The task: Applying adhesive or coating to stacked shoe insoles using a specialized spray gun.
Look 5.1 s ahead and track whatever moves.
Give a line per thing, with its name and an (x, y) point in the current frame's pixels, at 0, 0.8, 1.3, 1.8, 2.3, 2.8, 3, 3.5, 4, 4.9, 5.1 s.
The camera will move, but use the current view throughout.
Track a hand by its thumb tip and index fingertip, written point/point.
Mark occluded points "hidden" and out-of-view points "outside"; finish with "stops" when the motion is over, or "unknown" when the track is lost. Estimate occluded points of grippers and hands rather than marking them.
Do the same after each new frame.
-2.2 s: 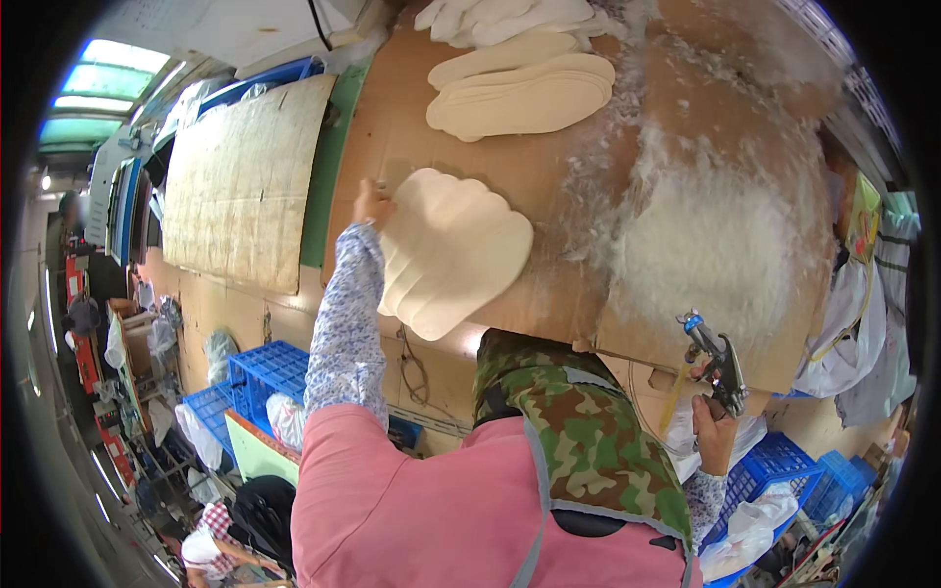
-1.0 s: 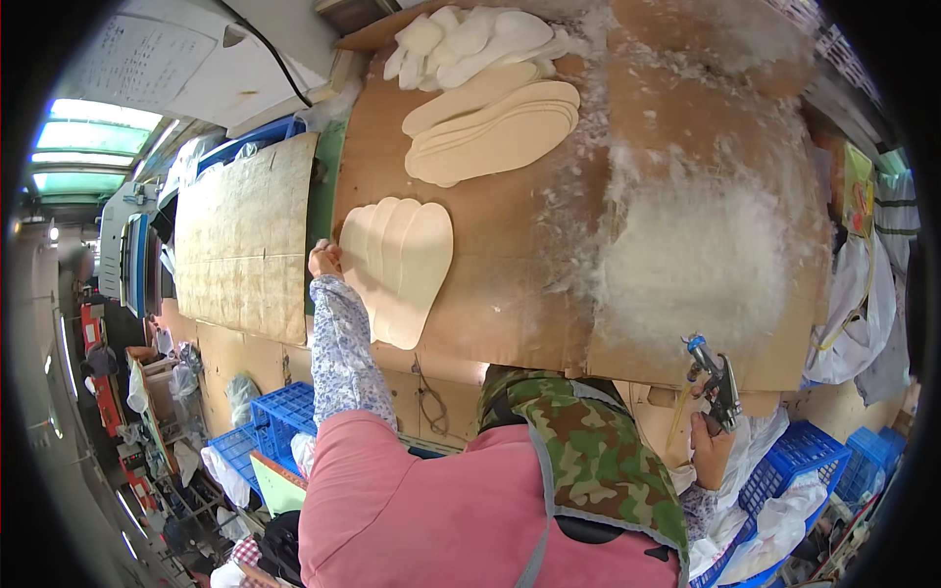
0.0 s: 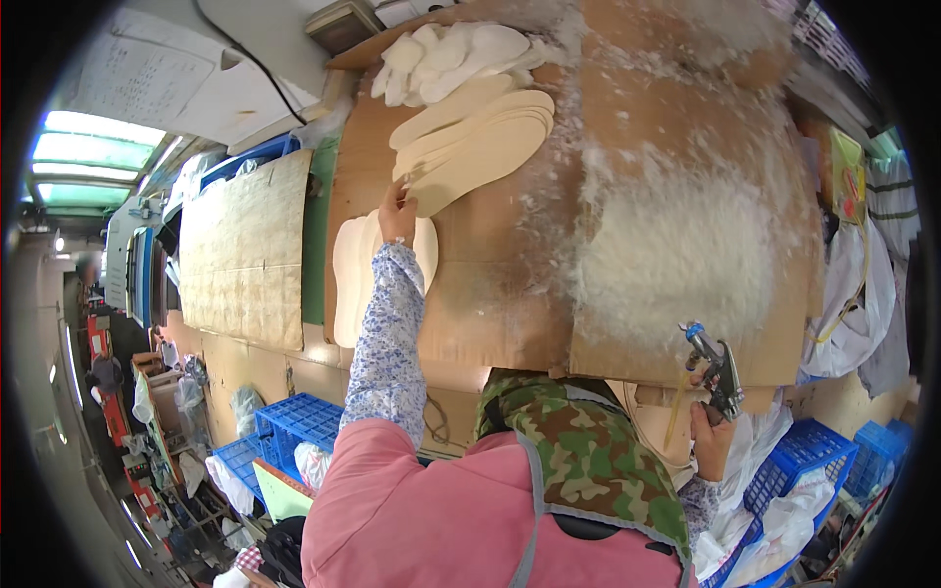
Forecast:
metal spray gun with blue nozzle: (715, 372) (721, 323) (698, 289) (703, 335) (689, 333) (687, 343) (692, 350) (683, 355) (734, 384) (709, 321) (733, 316)
cream foam insole: (478, 166) (481, 168) (481, 168) (481, 168) (481, 168) (481, 168) (484, 168) (472, 126) (671, 262) stops
left hand: (411, 202)/(396, 179) (334, 213)/(328, 203) (292, 234)/(287, 226) (320, 199)/(316, 191) (326, 166)/(325, 173) (406, 193)/(400, 187) (418, 210)/(411, 201) (417, 146)/(430, 124) (595, 274)/(594, 259) (599, 288)/(592, 267) (592, 288)/(591, 269)
right hand: (696, 406)/(701, 389) (701, 364)/(715, 359) (672, 339)/(690, 360) (676, 377)/(690, 375) (665, 377)/(680, 349) (660, 382)/(676, 353) (665, 387)/(678, 365) (655, 393)/(660, 385) (718, 414)/(713, 420) (707, 358)/(711, 334) (728, 349)/(734, 328)

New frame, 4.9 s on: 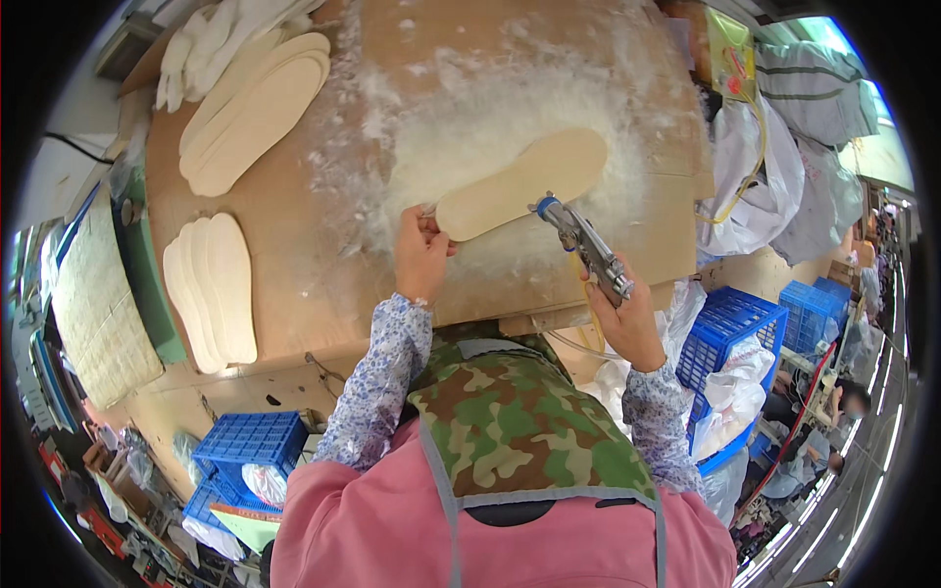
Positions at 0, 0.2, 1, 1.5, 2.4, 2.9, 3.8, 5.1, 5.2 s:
metal spray gun with blue nozzle: (587, 245) (617, 232) (598, 273) (579, 293) (639, 235) (596, 257) (611, 302) (644, 224) (636, 234)
cream foam insole: (522, 181) (524, 185) (523, 185) (526, 185) (222, 324) (229, 284) stops
cream foam insole: (260, 125) (260, 125) (260, 125) (260, 125) (260, 125) (260, 125) (496, 158) (506, 167) (507, 166)
left hand: (444, 231)/(431, 209) (436, 234)/(430, 211) (434, 235)/(426, 210) (441, 229)/(429, 203) (255, 372)/(228, 364) (214, 214)/(198, 204) (417, 188)/(414, 164) (418, 212)/(406, 187) (419, 211)/(407, 186)
right hand: (594, 288)/(593, 260) (619, 273)/(621, 247) (601, 313)/(604, 291) (585, 330)/(588, 305) (629, 290)/(634, 254) (583, 310)/(590, 279) (589, 343)/(591, 348) (631, 264)/(637, 244) (626, 272)/(632, 252)

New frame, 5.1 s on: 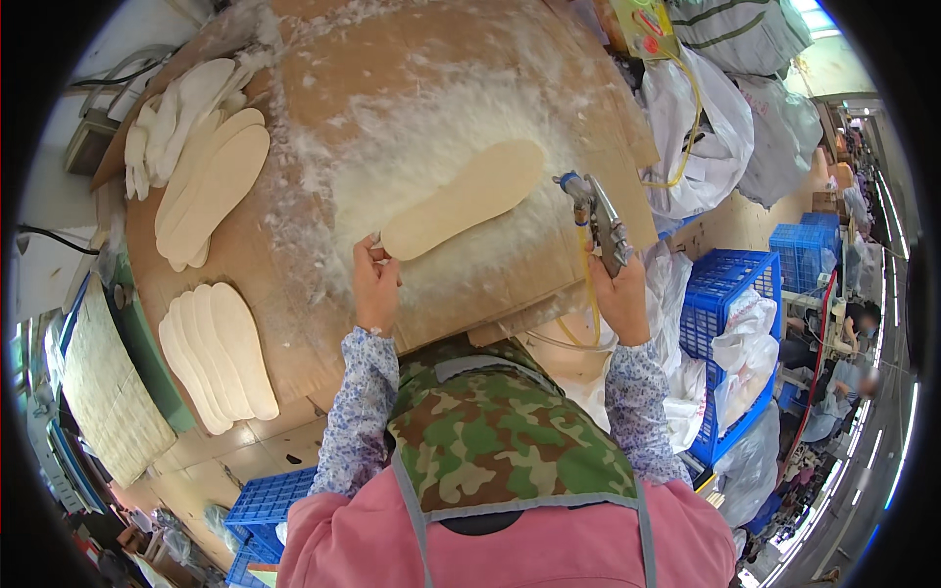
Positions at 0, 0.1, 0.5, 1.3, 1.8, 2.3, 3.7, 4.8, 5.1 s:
metal spray gun with blue nozzle: (598, 220) (593, 231) (529, 281) (600, 226) (577, 226) (534, 231) (486, 291) (565, 259) (505, 294)
cream foam insole: (463, 198) (464, 198) (465, 198) (450, 200) (229, 352) (240, 343) stops
cream foam insole: (218, 193) (218, 193) (218, 193) (218, 193) (218, 193) (218, 193) (467, 199) stops
left hand: (394, 258)/(379, 236) (394, 257)/(379, 235) (396, 259)/(382, 234) (394, 243)/(382, 209) (261, 421)/(231, 412) (221, 329)/(200, 316) (387, 259)/(375, 233) (391, 254)/(380, 229) (393, 254)/(384, 228)
right hand: (595, 260)/(596, 240) (592, 268)/(594, 249) (541, 316)/(540, 293) (595, 266)/(594, 250) (575, 272)/(571, 241) (537, 279)/(536, 248) (509, 326)/(501, 293) (567, 296)/(567, 276) (520, 332)/(517, 305)

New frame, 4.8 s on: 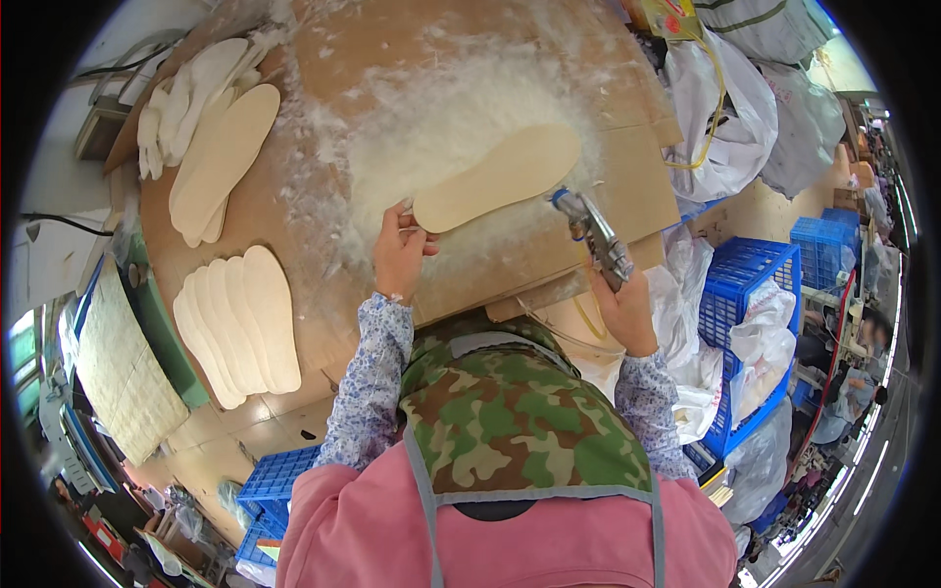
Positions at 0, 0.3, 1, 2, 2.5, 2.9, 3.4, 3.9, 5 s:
metal spray gun with blue nozzle: (595, 237) (536, 269) (621, 215) (554, 210) (590, 261) (616, 266) (494, 275) (552, 223) (498, 291)
cream foam insole: (497, 176) (500, 176) (489, 175) (275, 313) stops
cream foam insole: (225, 159) (225, 159) (225, 159) (225, 159) (232, 144) (466, 131) (477, 184) stops
left hand: (420, 228)/(409, 203) (422, 227)/(413, 202) (424, 215)/(413, 184) (225, 293)/(205, 282) (181, 200)/(171, 200) (353, 184)/(344, 171) (405, 242)/(388, 222) (404, 238)/(386, 222) (400, 238)/(393, 216)
right hand: (597, 274)/(597, 254) (550, 308)/(548, 280) (620, 254)/(621, 239) (563, 258)/(563, 239) (575, 299)/(578, 305) (600, 307)/(601, 298) (522, 308)/(513, 275) (566, 259)/(563, 231) (522, 318)/(516, 294)

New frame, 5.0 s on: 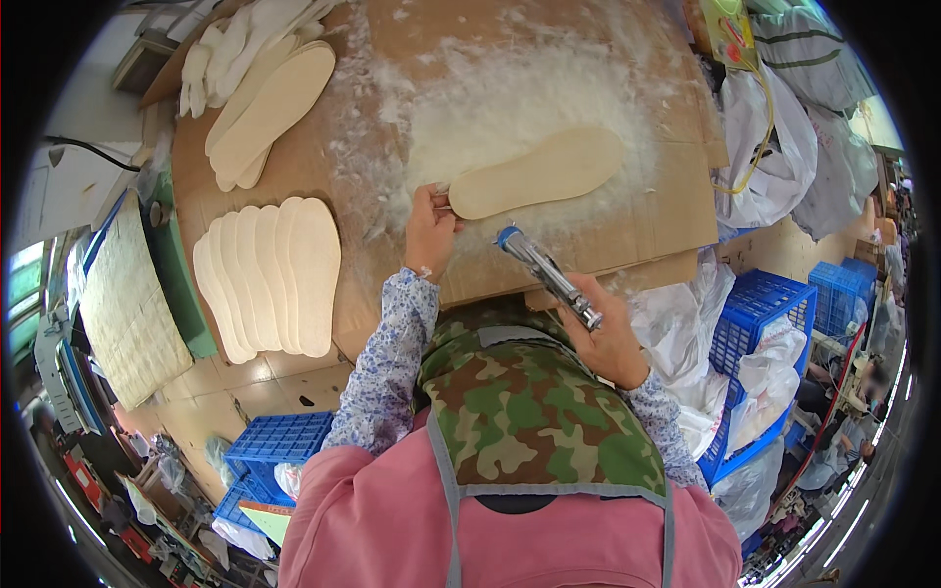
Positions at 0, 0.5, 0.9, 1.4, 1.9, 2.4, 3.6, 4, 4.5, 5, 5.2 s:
metal spray gun with blue nozzle: (548, 276) (662, 239) (626, 218) (592, 212) (620, 256) (632, 268) (669, 227) (605, 254) (540, 271) (670, 234) (639, 223)
cream foam insole: (537, 172) (522, 174) (323, 255) (325, 268) stops
cream foam insole: (273, 110) (273, 110) (273, 110) (273, 110) (277, 97) (538, 173) (540, 179) (542, 178) (551, 177) (494, 177) (369, 220)
left hand: (449, 211)/(445, 187) (447, 209)/(440, 175) (311, 346)/(288, 328) (260, 236)/(239, 219) (211, 140)/(203, 132) (474, 190)/(463, 168) (461, 204)/(449, 180) (462, 207)/(452, 181) (462, 208)/(458, 182) (423, 216)/(409, 175) (320, 316)/(293, 293)
right hand: (568, 307)/(566, 282) (650, 278)/(653, 260) (621, 264)/(623, 250) (594, 258)/(599, 244) (605, 299)/(609, 291) (628, 311)/(632, 292) (658, 263)/(666, 243) (608, 291)/(616, 267) (565, 316)/(560, 275) (651, 277)/(649, 267) (632, 265)/(631, 244)

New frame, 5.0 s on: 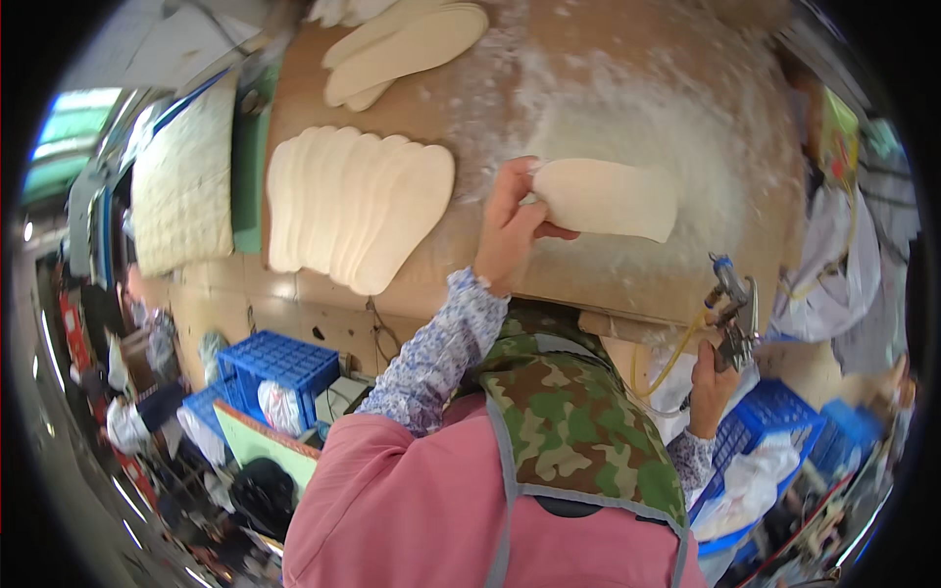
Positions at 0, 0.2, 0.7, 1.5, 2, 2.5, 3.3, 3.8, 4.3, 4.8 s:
metal spray gun with blue nozzle: (734, 312) (713, 291) (672, 256) (670, 295) (661, 294) (648, 273) (685, 305) (599, 306) (707, 296) (722, 306)
cream foam insole: (603, 198) (472, 191) (418, 223) stops
cream foam insole: (409, 51) (409, 51) (409, 51) (438, 26) (625, 208) (632, 213) (629, 210) (632, 212) (610, 195) (503, 132)
left hand: (538, 207)/(537, 165) (398, 262)/(378, 229) (346, 239)/(332, 219) (378, 38)/(376, 18) (548, 209)/(544, 187) (550, 211)/(547, 186) (544, 207)/(546, 183) (541, 209)/(550, 186) (545, 193)/(542, 166) (397, 187)/(383, 138)
right hand: (704, 343)/(705, 334) (693, 327)/(699, 308) (658, 298)/(667, 277) (654, 332)/(665, 314) (657, 337)/(668, 304) (648, 312)/(657, 284) (675, 338)/(689, 320) (609, 356)/(619, 316) (685, 339)/(710, 314) (702, 344)/(714, 329)

